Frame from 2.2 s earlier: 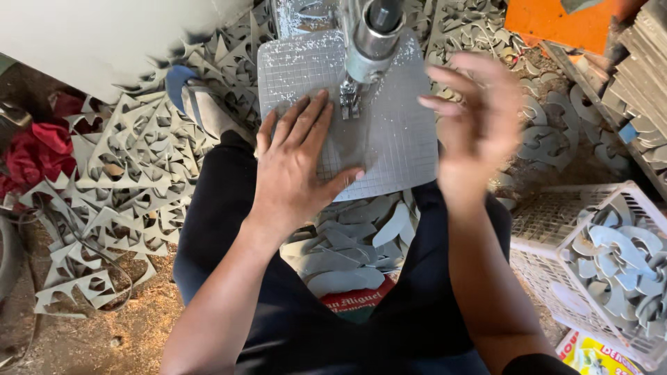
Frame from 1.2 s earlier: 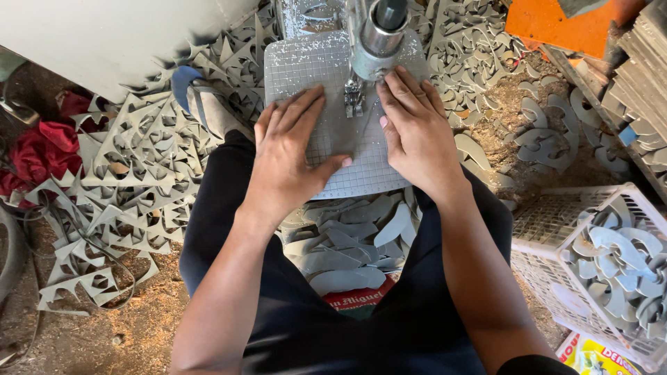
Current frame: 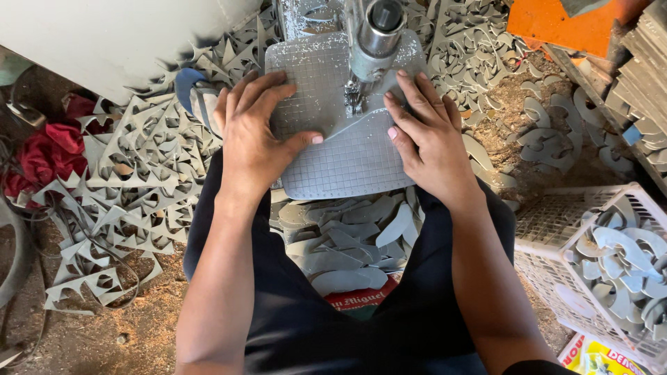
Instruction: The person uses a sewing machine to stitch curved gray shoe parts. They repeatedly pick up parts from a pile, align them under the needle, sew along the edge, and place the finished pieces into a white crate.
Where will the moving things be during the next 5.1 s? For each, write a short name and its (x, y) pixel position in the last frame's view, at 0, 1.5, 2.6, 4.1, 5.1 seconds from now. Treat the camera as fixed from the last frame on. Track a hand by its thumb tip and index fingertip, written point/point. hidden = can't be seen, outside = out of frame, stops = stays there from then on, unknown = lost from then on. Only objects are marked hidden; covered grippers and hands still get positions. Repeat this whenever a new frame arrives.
curved gray shoe part: (340, 108) (349, 99) (380, 95) (419, 100) (470, 56)
left hand: (319, 144)/(291, 89) (303, 110)/(275, 47) (313, 100)/(326, 73) (303, 107)/(304, 85) (304, 110)/(306, 87)
right hand: (392, 131)/(384, 102) (379, 146)/(372, 121) (385, 133)/(385, 106) (435, 130)/(434, 126) (471, 94)/(466, 87)

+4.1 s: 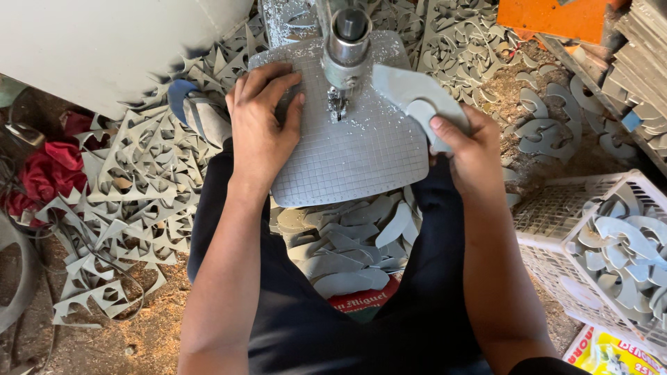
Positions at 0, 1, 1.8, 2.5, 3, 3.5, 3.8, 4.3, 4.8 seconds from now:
curved gray shoe part: (420, 91) (473, 42) (573, 81) hidden hidden hidden hidden hidden hidden
curved gray shoe part: hidden hidden hidden hidden hidden (373, 148) (365, 142) (443, 162) (362, 131)
left hand: (297, 101)/(297, 77) (298, 105)/(299, 80) (297, 106)/(298, 81) (298, 94)/(297, 64) (296, 83)/(295, 51) (317, 125)/(306, 99) (330, 163)/(315, 115) (367, 160)/(351, 137) (348, 151)/(325, 117)
right hand: (438, 122)/(436, 117) (476, 82)/(470, 75) (536, 100)/(518, 97) (372, 204)/(371, 179) (368, 206)/(359, 196) (424, 133)/(416, 125) (414, 131)/(417, 112) (410, 170)/(416, 133) (372, 168)/(391, 103)

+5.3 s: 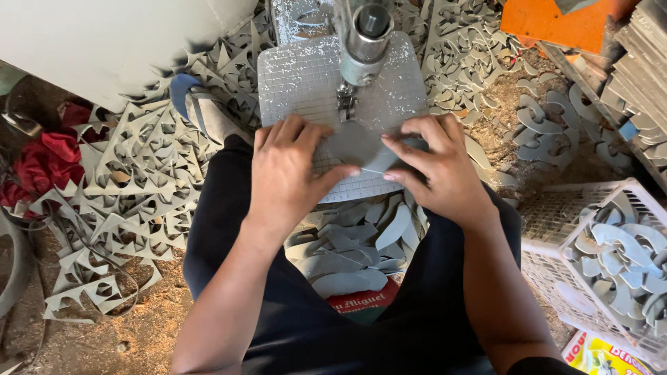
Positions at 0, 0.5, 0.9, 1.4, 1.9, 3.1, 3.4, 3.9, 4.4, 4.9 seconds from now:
curved gray shoe part: (357, 146) (355, 141) (355, 141) (351, 138) (347, 134) (346, 128) stops
left hand: (355, 173)/(326, 136) (360, 167)/(322, 136) (361, 165)/(323, 133) (353, 160)/(325, 123) (347, 157)/(324, 113) (339, 146)/(322, 101) (338, 144)/(323, 96) (334, 139)/(322, 90) (337, 140)/(325, 81) (347, 137)/(321, 94)
right hand: (383, 178)/(384, 144) (378, 170)/(379, 137) (377, 170)/(379, 136) (372, 170)/(381, 133) (366, 166)/(378, 131) (360, 158)/(372, 123) (358, 157)/(373, 121) (353, 154)/(372, 120) (348, 148)/(371, 115) (345, 146)/(370, 116)

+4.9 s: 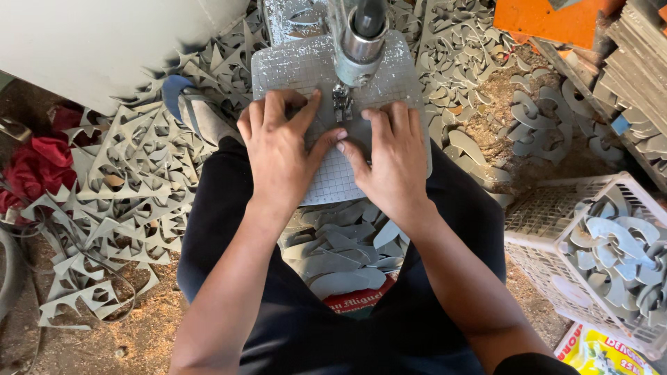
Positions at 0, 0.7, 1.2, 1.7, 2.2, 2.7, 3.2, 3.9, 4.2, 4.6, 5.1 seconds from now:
left hand: (344, 136)/(316, 94) (338, 133)/(325, 84) (336, 130)/(326, 79) (337, 127)/(322, 76) (349, 152)/(321, 98) (339, 149)/(327, 91) (333, 142)/(334, 88) (327, 124)/(331, 81) (341, 147)/(318, 100) (338, 143)/(321, 103) (338, 137)/(321, 99)
right hand: (342, 145)/(366, 115) (334, 138)/(361, 114) (331, 136)/(361, 110) (367, 185)/(368, 134) (360, 185)/(373, 117) (347, 186)/(370, 93) (329, 178)/(373, 93) (308, 162)/(371, 106) (329, 165)/(376, 94) (374, 139)/(375, 100) (373, 134)/(376, 95)

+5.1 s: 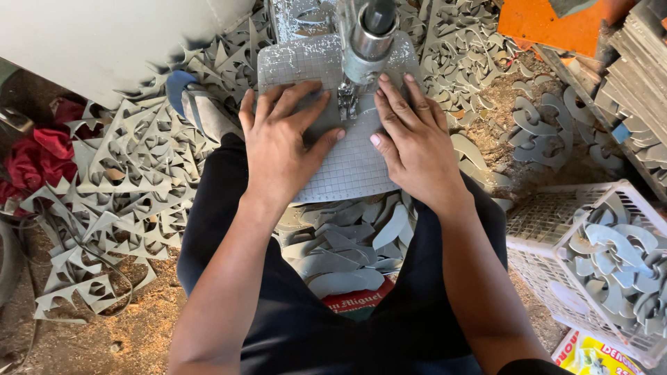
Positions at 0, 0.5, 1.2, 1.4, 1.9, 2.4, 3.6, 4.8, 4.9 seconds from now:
curved gray shoe part: (345, 111) (344, 108) (344, 103) (342, 98) (283, 51) (382, 169) hidden hidden hidden
curved gray shoe part: hidden hidden hidden hidden hidden hidden (351, 224) (359, 148) (359, 147)
left hand: (341, 137)/(324, 98) (335, 129)/(320, 94) (331, 120)/(316, 87) (328, 108)/(312, 77) (276, 93)/(258, 87) (337, 186)/(334, 172) (328, 149)/(319, 151) (348, 169)/(324, 132) (347, 165)/(324, 129)
right hand: (376, 134)/(379, 96) (374, 144)/(377, 105) (375, 150)/(377, 115) (370, 145)/(375, 108) (445, 80)/(479, 47) (434, 169)/(424, 152) (373, 214)/(377, 214) (387, 176)/(388, 142) (386, 174)/(388, 139)

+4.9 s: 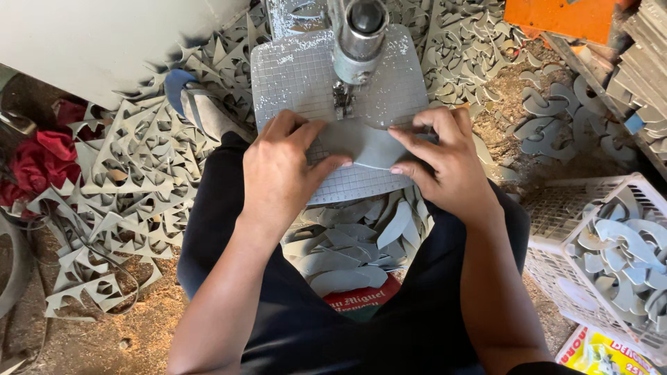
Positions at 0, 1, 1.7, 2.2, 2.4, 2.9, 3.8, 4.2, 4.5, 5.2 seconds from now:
curved gray shoe part: (361, 144) (360, 140) (360, 138) (359, 136) (358, 135) (356, 133) (354, 129) (357, 127) stops
left hand: (348, 164)/(322, 125) (342, 156)/(322, 118) (339, 150)/(322, 111) (333, 146)/(322, 103) (330, 143)/(323, 101) (328, 133)/(325, 91) (325, 127)/(323, 80) (334, 138)/(319, 82) (349, 137)/(321, 89) (347, 132)/(328, 76)
right hand: (390, 173)/(392, 135) (385, 165)/(395, 130) (380, 161)/(398, 130) (376, 162)/(399, 132) (372, 163)/(396, 134) (365, 161)/(392, 136) (359, 154)/(389, 131) (359, 151)/(389, 131) (355, 151)/(386, 132) (345, 148)/(377, 133)

